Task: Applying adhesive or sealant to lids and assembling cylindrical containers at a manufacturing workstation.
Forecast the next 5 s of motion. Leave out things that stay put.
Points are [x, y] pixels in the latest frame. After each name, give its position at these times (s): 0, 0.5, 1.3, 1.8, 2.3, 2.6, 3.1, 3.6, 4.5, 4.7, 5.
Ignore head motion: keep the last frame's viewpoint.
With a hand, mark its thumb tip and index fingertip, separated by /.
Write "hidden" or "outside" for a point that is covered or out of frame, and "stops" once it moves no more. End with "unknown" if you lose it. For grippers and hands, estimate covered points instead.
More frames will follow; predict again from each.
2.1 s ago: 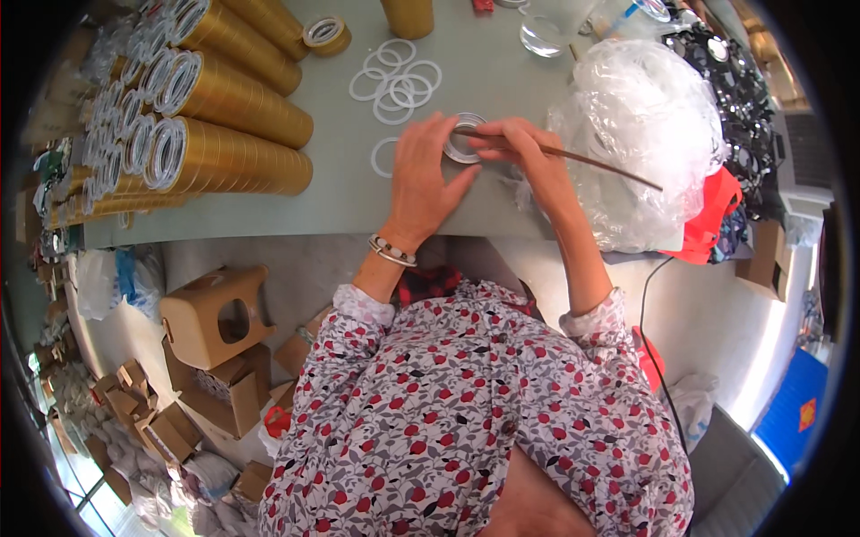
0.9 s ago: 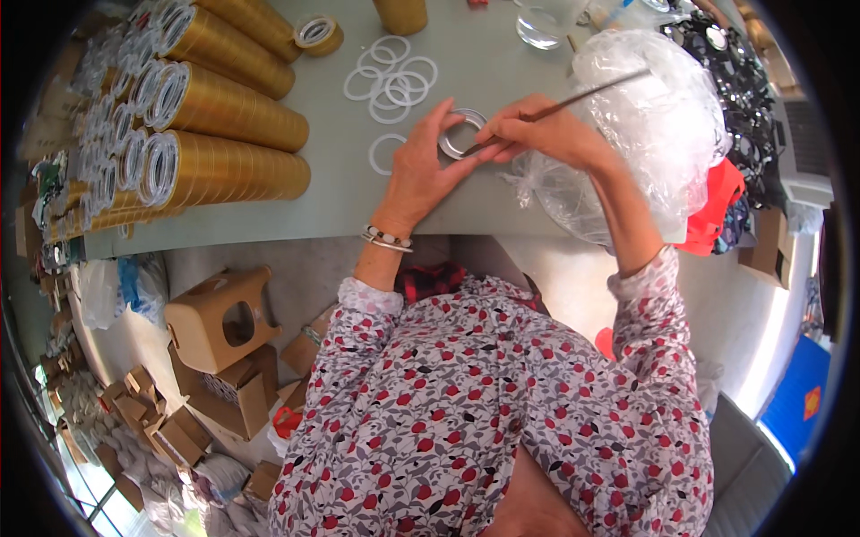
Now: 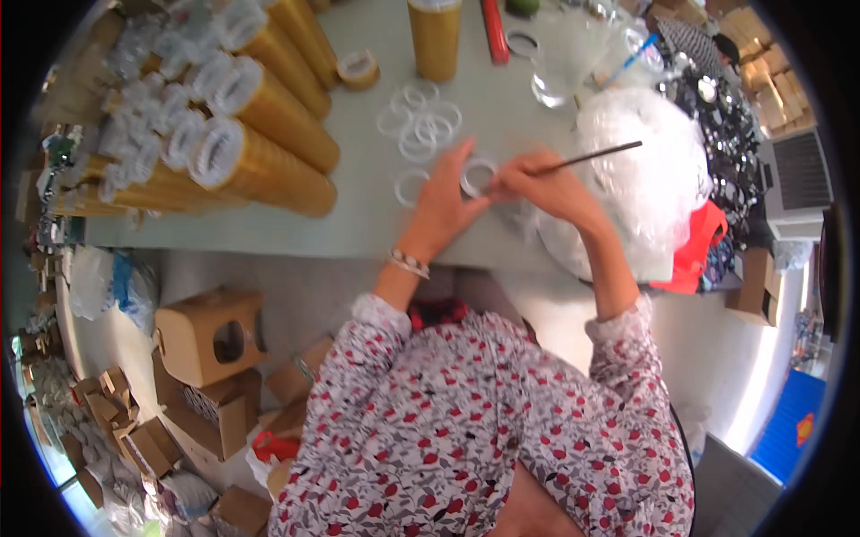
thin brown stick: [571, 161] [472, 186] [344, 61] [342, 55] [489, 129] [505, 173] [494, 175] [489, 173] [423, 127] [414, 109] [505, 102]
gold lid: [480, 179] [484, 179] [361, 54] [359, 62] [418, 129] [368, 54] hidden hidden [350, 61] stops
gold lid: [434, 4] [434, 4] [434, 4] [434, 4] [434, 4] [434, 4] [434, 4] outside [412, 113] [404, 158] [466, 198]
left hand: [486, 197]/[469, 141] [454, 218]/[444, 175] [449, 230]/[444, 208] [445, 229]/[437, 204] [432, 153]/[393, 103] [374, 72]/[356, 43] [353, 55]/[348, 53] [423, 24]/outside [379, 95]/[396, 89] [368, 133]/[412, 146] [459, 158]/[455, 194]
right hand: [499, 172]/[497, 184] [500, 201]/[495, 192] [383, 71]/[374, 63] [386, 65]/[377, 60] [456, 137]/[439, 140] [483, 181]/[465, 181] [471, 191]/[452, 191] [468, 184]/[447, 186] [436, 147]/[429, 139] [436, 142]/[433, 135] [476, 116]/[475, 121]

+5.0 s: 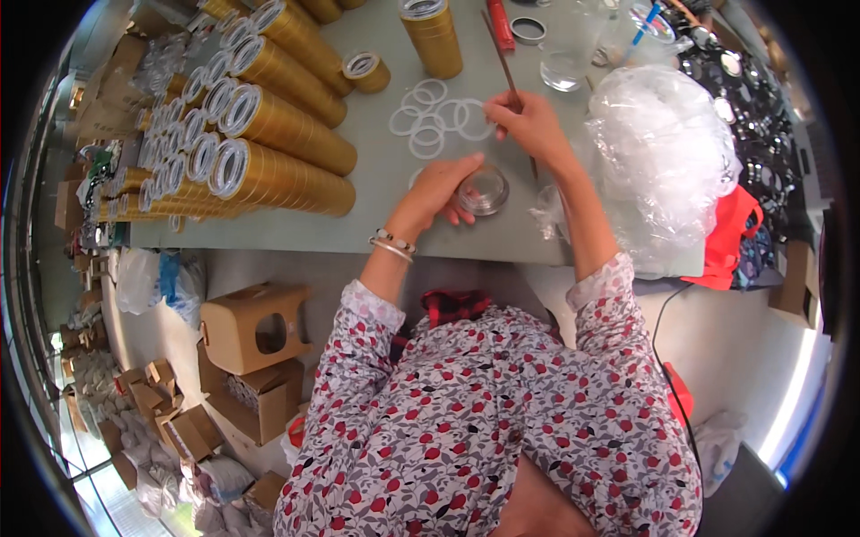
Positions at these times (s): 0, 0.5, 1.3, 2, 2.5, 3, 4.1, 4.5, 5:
thin brown stick: [513, 91] [549, 124] [547, 144] [502, 125] [604, 198] [550, 215] [565, 216] [580, 179] [495, 176]
gold lid: [481, 189] [497, 175] [482, 171] [491, 172] [489, 173] [487, 175] [498, 173] stops
white gasket ring: [473, 119] [499, 136] [502, 165] [490, 171] [488, 173] [486, 175] [495, 172] stops
left hand: [471, 150]/[473, 186] [473, 146]/[468, 149] [465, 169]/[466, 155] [478, 175]/[471, 165] [494, 204]/[481, 158] [495, 201]/[473, 145] [502, 197]/[488, 184] [503, 190]/[482, 137] [504, 195]/[482, 140]
right hand: [486, 108]/[488, 113] [519, 127]/[516, 131] [523, 146]/[520, 155] [504, 157]/[509, 148] [565, 159]/[539, 170] [517, 182]/[506, 179] [524, 179]/[517, 175] [515, 175]/[506, 186] [523, 191]/[514, 180]

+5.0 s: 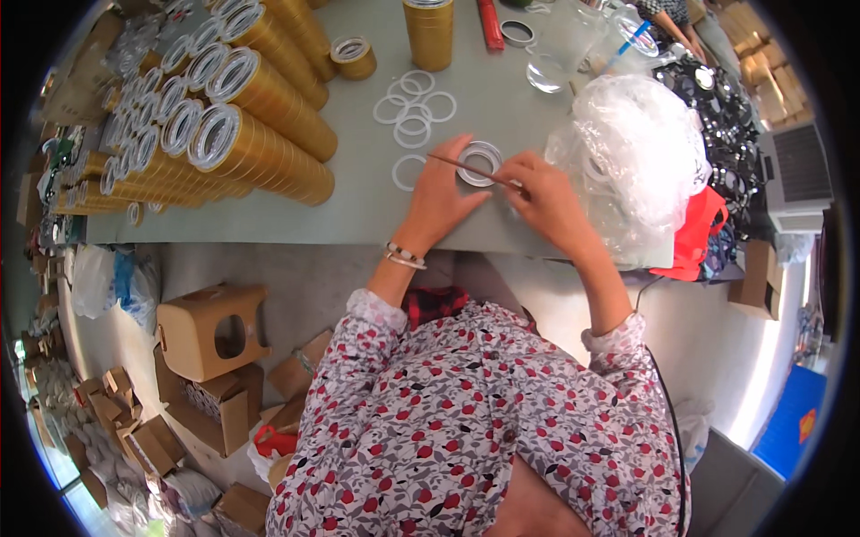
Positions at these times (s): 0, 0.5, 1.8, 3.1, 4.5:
thin brown stick: [481, 173] [520, 122] outside [447, 6] [508, 87]
gold lid: [480, 164] [455, 144] [384, 19] [349, 44] [349, 44]
stack of gold lids: [430, 32] [430, 32] [430, 32] [453, 30] [472, 19]
left hand: [485, 193]/[469, 136] [444, 195]/[424, 160] [445, 161]/[444, 140] [432, 40]/[424, 0] [466, 172]/[449, 123]
right hand: [509, 190]/[501, 178] [477, 134]/[474, 135] [397, 24]/[384, 8] [467, 36]/[472, 16] [482, 98]/[472, 92]

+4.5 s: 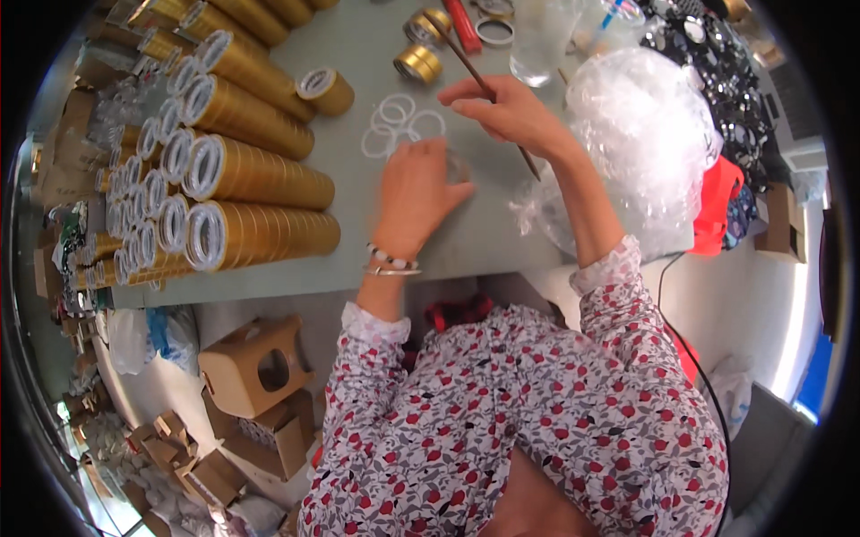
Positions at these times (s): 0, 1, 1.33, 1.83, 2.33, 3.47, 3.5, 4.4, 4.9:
thin brown stick: [484, 89] [450, 163] [501, 140] [574, 212] [458, 192] [534, 166] [538, 172] [443, 86] [378, 42]
gold lid: [454, 170] [455, 198] [451, 196] [449, 197] [451, 193] [454, 196] [454, 196] [428, 195] [358, 64]
white gasket ring: hidden [422, 216] [457, 212] [457, 207] [450, 205] [452, 209] [454, 209] hidden hidden
left hand: [462, 183]/[434, 137] [416, 215]/[412, 214] [445, 206]/[442, 202] [448, 223]/[453, 195] [455, 216]/[456, 195] [466, 219]/[447, 184] [464, 219]/[445, 184] [450, 210]/[403, 166] [441, 182]/[407, 151]
right hand: [460, 108]/[450, 102] [466, 197]/[462, 194] [494, 167]/[486, 170] [547, 182]/[520, 196] [485, 226]/[474, 210] [504, 156]/[479, 160] [507, 161]/[481, 164] [527, 166]/[508, 168] [382, 63]/[383, 66]

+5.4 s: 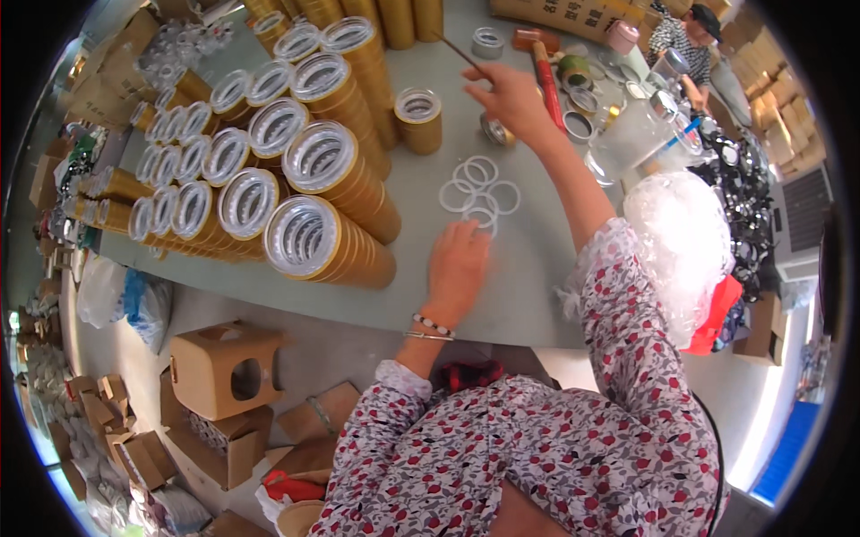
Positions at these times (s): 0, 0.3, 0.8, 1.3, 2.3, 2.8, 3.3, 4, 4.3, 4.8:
thin brown stick: [466, 59] [496, 86] [488, 103] [512, 229] [523, 216] [504, 214] [580, 251] [524, 262] [516, 272] [513, 273]
gold lid: [500, 129] [496, 124] [498, 129] [475, 249] [471, 234] stops
gold lid: [490, 130] [486, 129] [472, 146] stops
white gasket ring: [478, 223] [478, 223] [478, 223] [438, 237] [492, 247] [491, 242] [488, 238] [495, 241] [487, 236] [485, 234]
left hand: [486, 248]/[485, 236] [481, 243]/[478, 236] [467, 232]/[465, 226] [435, 227]/[431, 223] [470, 245]/[465, 242] [466, 237]/[460, 233] [466, 253]/[472, 226] [468, 253]/[446, 203] [469, 254]/[451, 206] [465, 251]/[456, 205]
right hand: [463, 88]/[469, 80] [493, 118]/[513, 113] [493, 129]/[501, 125] [485, 224]/[477, 226] [502, 222]/[495, 220] [498, 233]/[491, 228] [559, 223]/[529, 235] [506, 246]/[501, 242] [502, 259]/[495, 256] [496, 255]/[486, 250]

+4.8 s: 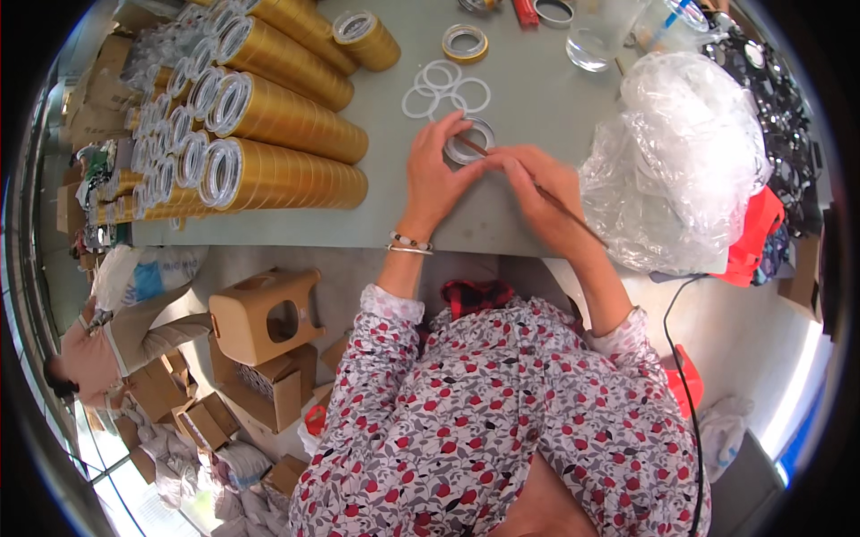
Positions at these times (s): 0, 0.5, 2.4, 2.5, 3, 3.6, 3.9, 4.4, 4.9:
thin brown stick: [535, 185] [552, 87] [615, 151] [578, 136] [560, 122] [582, 146] [575, 135] [575, 149] [573, 147]
gold lid: [469, 141] [475, 141] [495, 128] [501, 122] [501, 120] [507, 115] [508, 110] [502, 120] [500, 121]
white gasket ring: [469, 141] [475, 141] [496, 126] [502, 121] [503, 118] [509, 113] [510, 108] [503, 118] [501, 119]
left hand: [480, 162]/[459, 111] [490, 163]/[466, 113] [510, 144]/[482, 96] [514, 141]/[489, 93] [516, 138]/[486, 92] [520, 137]/[489, 90] [523, 136]/[496, 90] [514, 143]/[485, 92] [512, 143]/[483, 92]
right hand: [511, 164]/[499, 159] [513, 99]/[522, 121] [595, 109]/[579, 137] [549, 118]/[543, 128] [527, 115]/[525, 115] [556, 129]/[551, 136] [558, 123]/[551, 129] [550, 134]/[546, 142] [551, 134]/[544, 142]

